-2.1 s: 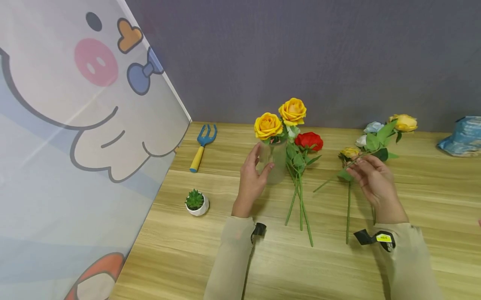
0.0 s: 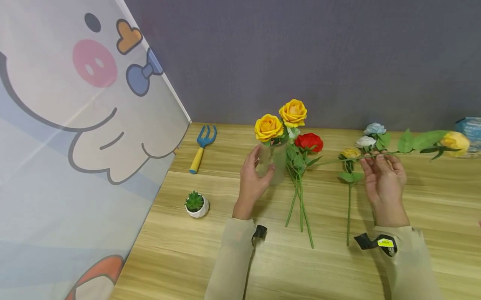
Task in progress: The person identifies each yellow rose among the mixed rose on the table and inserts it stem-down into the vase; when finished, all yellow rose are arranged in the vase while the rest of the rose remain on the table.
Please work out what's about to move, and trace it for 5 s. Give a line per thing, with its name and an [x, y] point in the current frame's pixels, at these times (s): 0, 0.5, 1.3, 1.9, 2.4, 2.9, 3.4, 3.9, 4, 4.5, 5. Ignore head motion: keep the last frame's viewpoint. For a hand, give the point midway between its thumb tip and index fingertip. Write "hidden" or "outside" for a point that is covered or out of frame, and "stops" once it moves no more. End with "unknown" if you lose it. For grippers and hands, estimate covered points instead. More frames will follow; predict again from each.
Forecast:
yellow rose with light green leaves: [404, 149] [402, 148] [405, 141] [398, 124] [378, 112] [328, 107] [306, 113] [298, 122] [295, 124] stops
right hand: [387, 154] [385, 154] [380, 145] [370, 122] [352, 115] [314, 113] [299, 124] [294, 134] [297, 139] [367, 155] [379, 165]

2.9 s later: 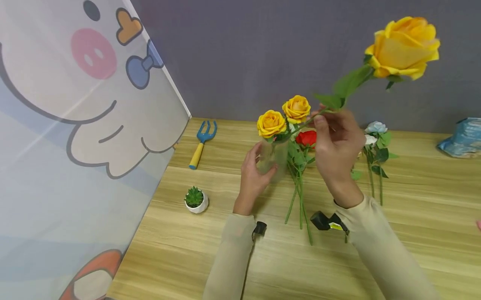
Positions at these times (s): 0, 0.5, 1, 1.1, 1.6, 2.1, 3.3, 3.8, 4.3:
yellow rose with light green leaves: [334, 103] [310, 110] [301, 119] [298, 121] stops
right hand: [319, 109] [302, 121] [296, 132] [300, 137] [369, 154] [380, 163] [358, 188] [353, 191] [355, 191]

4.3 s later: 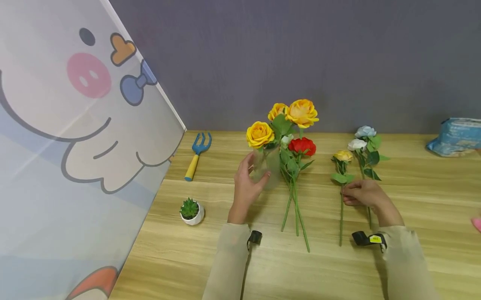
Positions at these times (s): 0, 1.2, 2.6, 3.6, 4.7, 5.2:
yellow rose with dark green leaves: [343, 182] [350, 169] [377, 154] [407, 154] [380, 154] [368, 146]
right hand: [348, 194] [350, 179] [371, 161] [401, 154] [358, 149] [345, 140]

